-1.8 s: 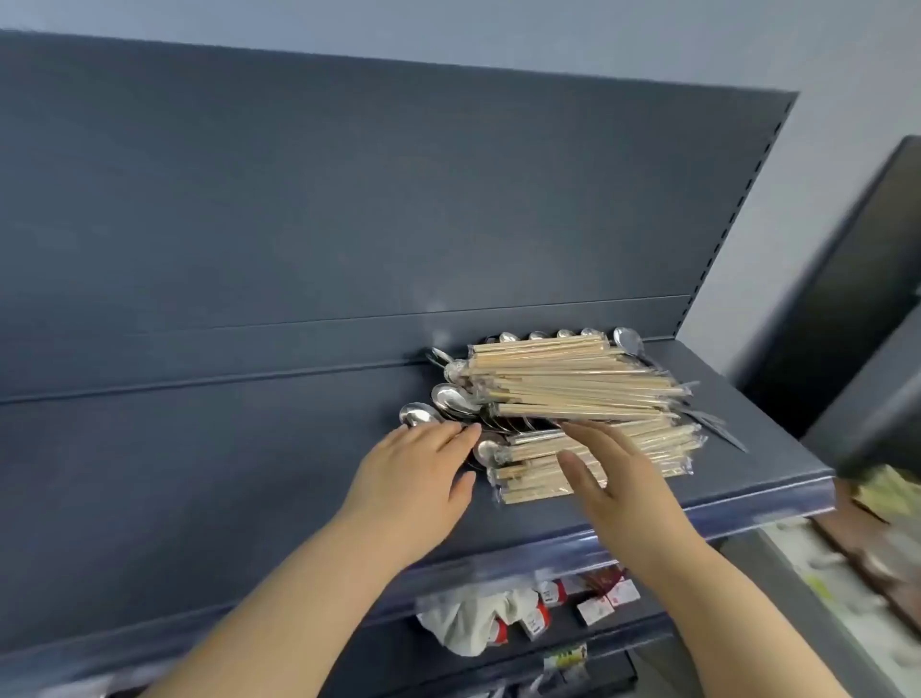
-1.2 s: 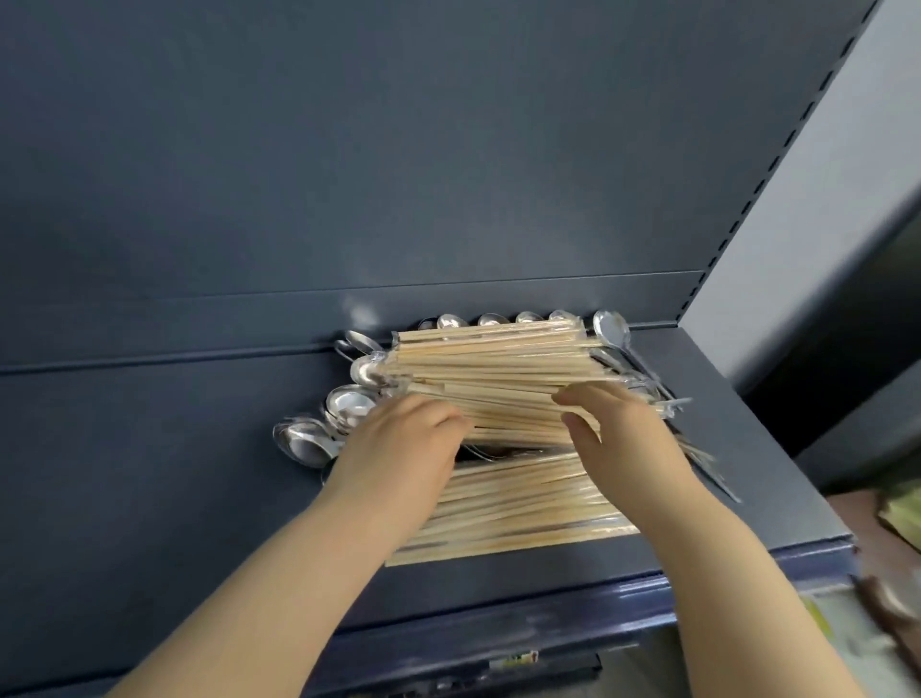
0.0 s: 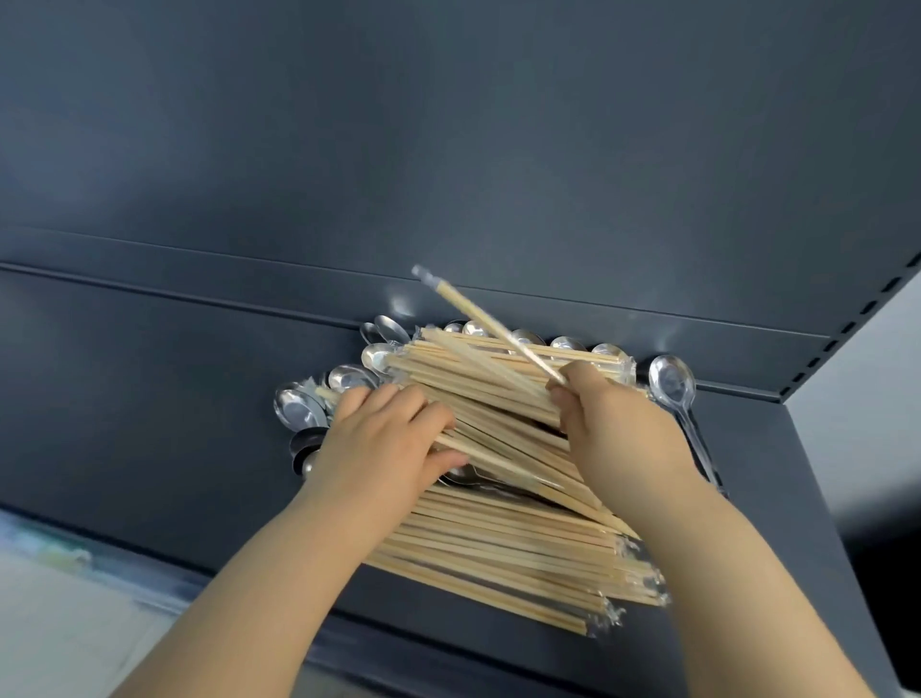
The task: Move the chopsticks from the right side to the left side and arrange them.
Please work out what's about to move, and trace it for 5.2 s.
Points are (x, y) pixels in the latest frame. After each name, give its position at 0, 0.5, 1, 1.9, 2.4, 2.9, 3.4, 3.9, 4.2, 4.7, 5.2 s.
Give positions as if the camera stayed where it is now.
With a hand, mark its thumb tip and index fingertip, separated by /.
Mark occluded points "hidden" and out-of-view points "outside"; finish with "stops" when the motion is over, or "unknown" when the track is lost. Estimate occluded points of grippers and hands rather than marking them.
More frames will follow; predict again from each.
wrapped wooden chopsticks: (458, 446) (352, 417) (67, 401) outside outside outside stops
bunch of wrapped wooden chopsticks: (544, 377) (408, 373) (122, 361) (11, 361) outside outside stops
wrapped wooden chopsticks: hidden hidden hidden hidden hidden hidden hidden hidden hidden (491, 461) (495, 440)
bunch of wrapped wooden chopsticks: hidden hidden hidden hidden hidden hidden hidden hidden hidden (536, 406) (550, 393)
left hand: (465, 446)/(440, 433) (328, 412)/(330, 415) (2, 391)/(34, 399) outside outside outside (92, 515)/(156, 482) (354, 441)/(379, 424) (446, 465)/(456, 455) (468, 503)/(488, 473) (437, 462)/(477, 428)
right hand: (554, 381)/(560, 389) (380, 359)/(393, 358) (68, 358)/(85, 343) outside outside outside/(9, 504) (181, 571)/(213, 509) (479, 497)/(483, 464) (551, 438)/(541, 413) (555, 434)/(554, 422) (576, 389)/(572, 377)

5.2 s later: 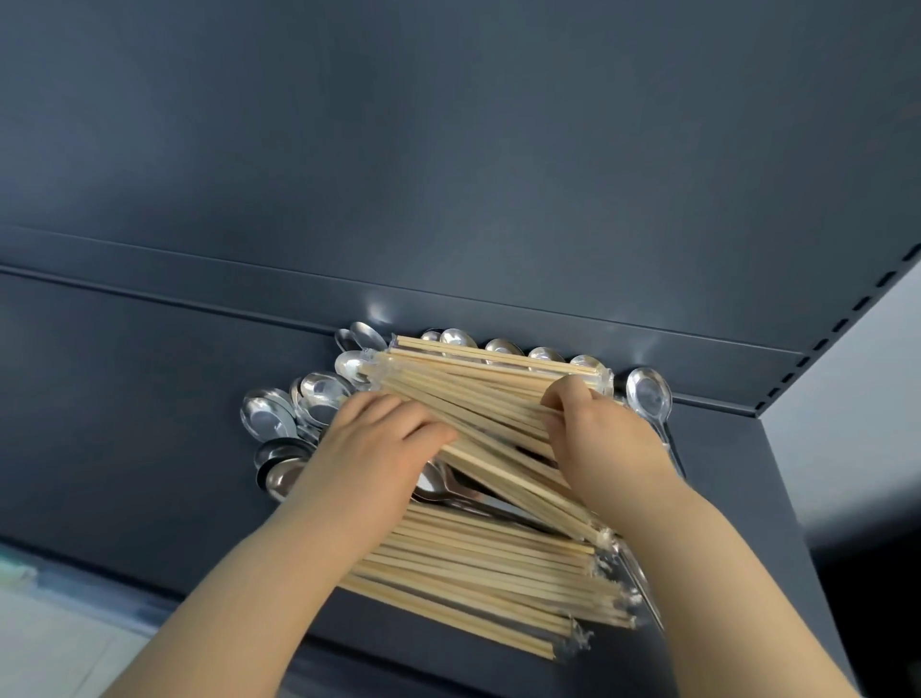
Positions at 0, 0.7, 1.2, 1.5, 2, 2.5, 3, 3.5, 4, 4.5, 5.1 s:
wrapped wooden chopsticks: (468, 453) (342, 427) (45, 416) outside outside outside outside hidden hidden hidden hidden
bunch of wrapped wooden chopsticks: (525, 406) (416, 371) (123, 383) (64, 389) outside outside outside hidden hidden hidden hidden
left hand: (407, 475)/(450, 441) (314, 423)/(335, 412) (1, 407)/(55, 401) outside outside outside outside outside (7, 515)/(86, 473) (194, 429)/(248, 402) (345, 455)/(367, 429)
right hand: (551, 403)/(548, 390) (418, 378)/(424, 382) (116, 385)/(133, 372) (53, 389)/(81, 372) outside outside outside outside (73, 535)/(155, 482) (302, 492)/(326, 451) (480, 450)/(485, 447)

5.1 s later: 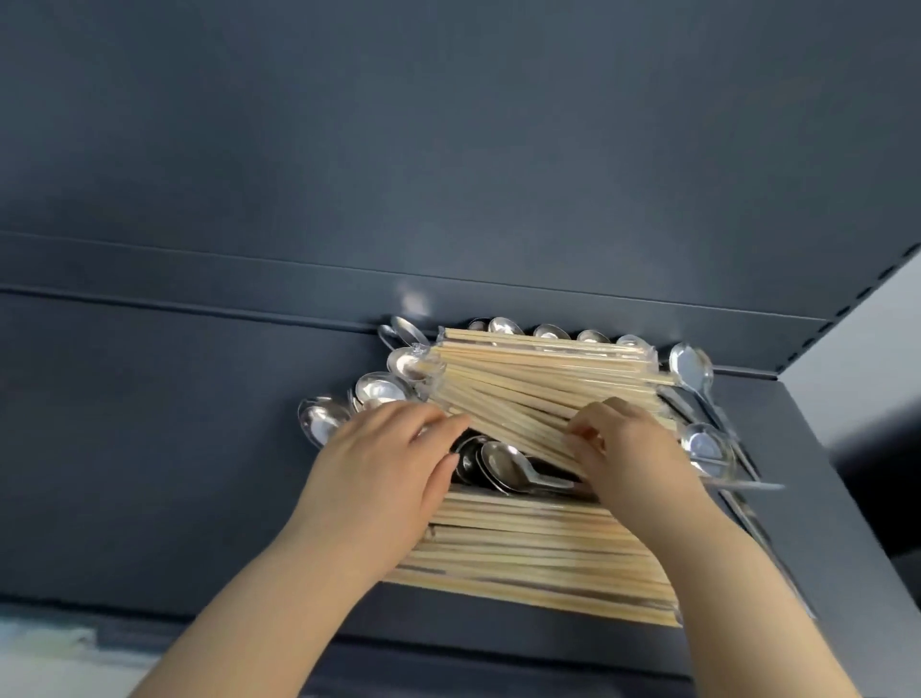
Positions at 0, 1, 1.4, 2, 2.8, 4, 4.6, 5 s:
wrapped wooden chopsticks: hidden (499, 451) (490, 450) (151, 447) outside outside outside outside
bunch of wrapped wooden chopsticks: hidden (576, 415) (600, 388) (273, 398) outside outside outside outside
left hand: (451, 458)/(459, 428) (475, 500)/(511, 459) (466, 485)/(491, 457) (101, 461)/(156, 438) outside outside outside/(34, 616) (202, 675)/(269, 613)
right hand: (566, 437)/(567, 433) (573, 430)/(578, 402) (595, 382)/(600, 388) (239, 397)/(251, 403) outside outside outside/(124, 619) outside/(348, 638)

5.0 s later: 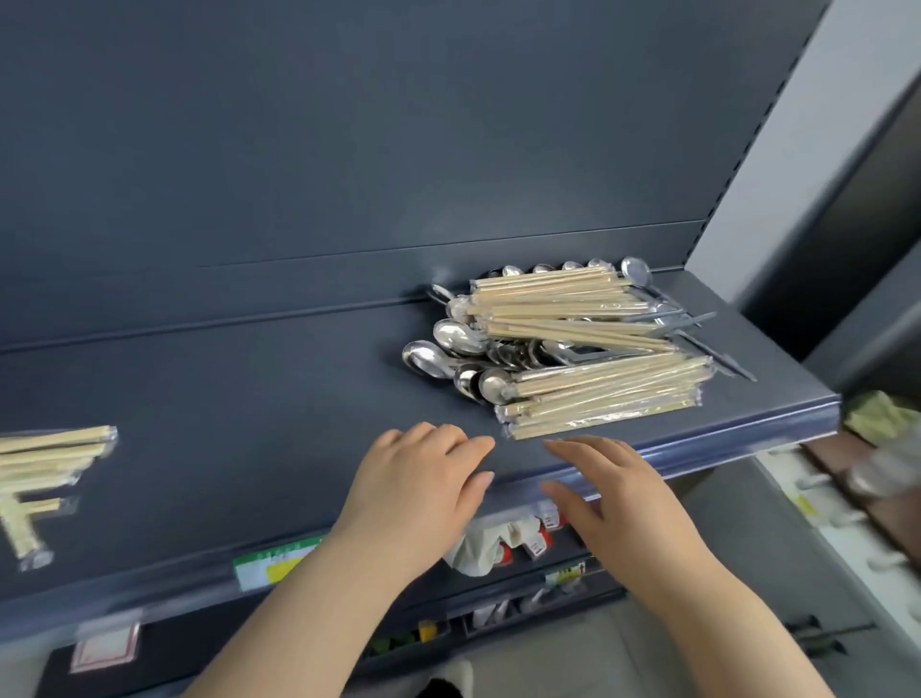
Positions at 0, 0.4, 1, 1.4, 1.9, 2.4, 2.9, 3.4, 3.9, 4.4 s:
wrapped wooden chopsticks: hidden hidden hidden hidden hidden (581, 325) (566, 329) (548, 332) (306, 409) (164, 456)
bunch of wrapped wooden chopsticks: hidden hidden hidden (590, 330) (602, 316) (636, 278) (593, 303) (602, 272) (388, 356) (278, 386)
left hand: (483, 471)/(484, 450) (548, 351)/(553, 327) (554, 335)/(542, 322) (541, 339)/(536, 322) (534, 323)/(539, 308) (562, 309)/(558, 306) (519, 380)/(543, 329) (523, 367)/(539, 328) (280, 413)/(296, 405) (123, 465)/(154, 457)
right hand: (543, 484)/(543, 439) (634, 372)/(629, 348) (596, 327)/(586, 317) (586, 331)/(582, 320) (590, 314)/(595, 311) (630, 273)/(627, 266) (582, 309)/(578, 296) (594, 270)/(603, 274) (375, 361)/(379, 341) (264, 400)/(271, 384)

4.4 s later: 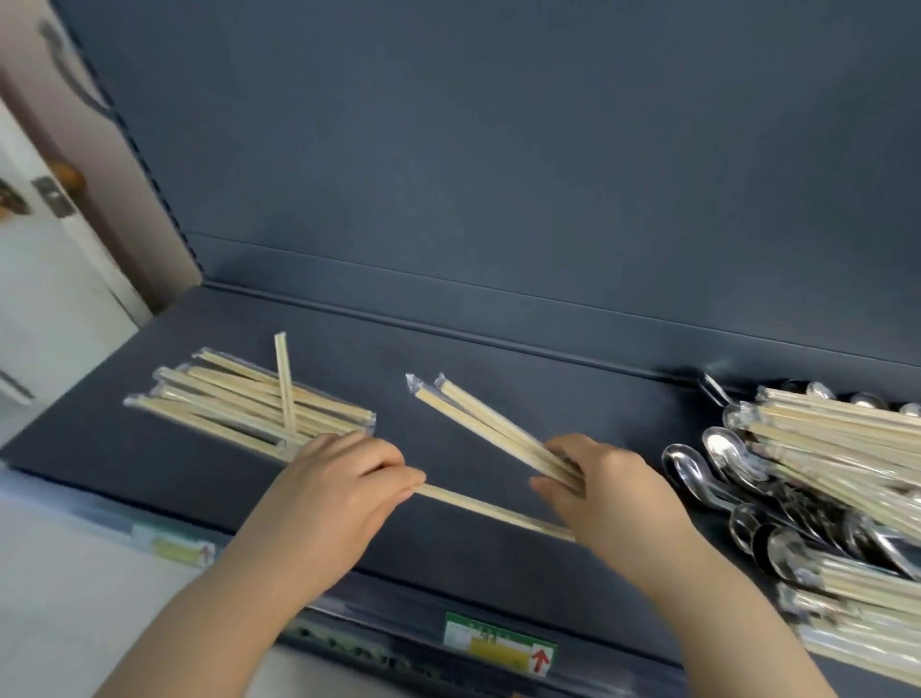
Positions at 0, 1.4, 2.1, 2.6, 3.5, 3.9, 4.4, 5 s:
wrapped wooden chopsticks: (432, 492) (226, 425) hidden hidden hidden hidden hidden hidden
bunch of wrapped wooden chopsticks: (544, 458) (265, 402) hidden hidden hidden hidden hidden hidden
left hand: (405, 493)/(419, 484) (202, 443)/(222, 394) (381, 506)/(398, 467) (729, 693)/(756, 656) (906, 531)/(909, 520) (906, 563)/outside outside (882, 550)/outside
right hand: (528, 469)/(535, 449) (217, 422)/(265, 404) (412, 488)/(446, 448) outside/(907, 695) outside outside outside outside

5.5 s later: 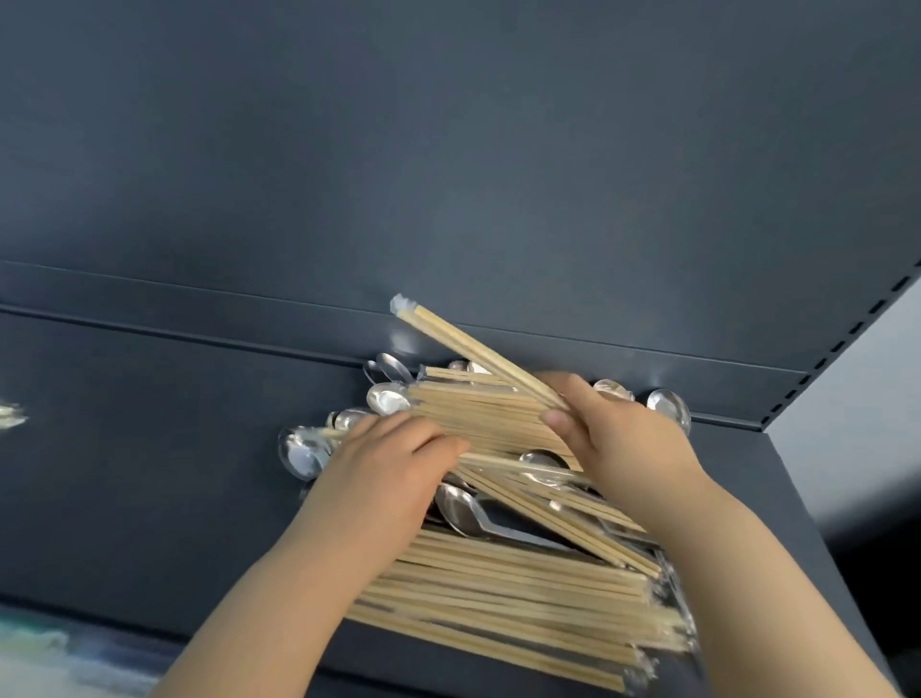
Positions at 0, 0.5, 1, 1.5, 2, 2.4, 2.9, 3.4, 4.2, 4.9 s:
wrapped wooden chopsticks: (475, 459) (138, 462) outside outside outside outside hidden hidden hidden hidden
bunch of wrapped wooden chopsticks: (544, 394) (232, 444) outside outside outside outside outside hidden hidden hidden
left hand: (425, 494)/(463, 452) (122, 462)/(160, 458) outside outside outside outside outside (170, 651)/(197, 624) (409, 465)/(414, 442) (482, 494)/(494, 483)
right hand: (544, 401)/(536, 370) (241, 446)/(275, 439) (16, 518)/(67, 491) outside outside outside outside outside/(318, 664) (517, 498)/(526, 472) (538, 501)/(552, 475)

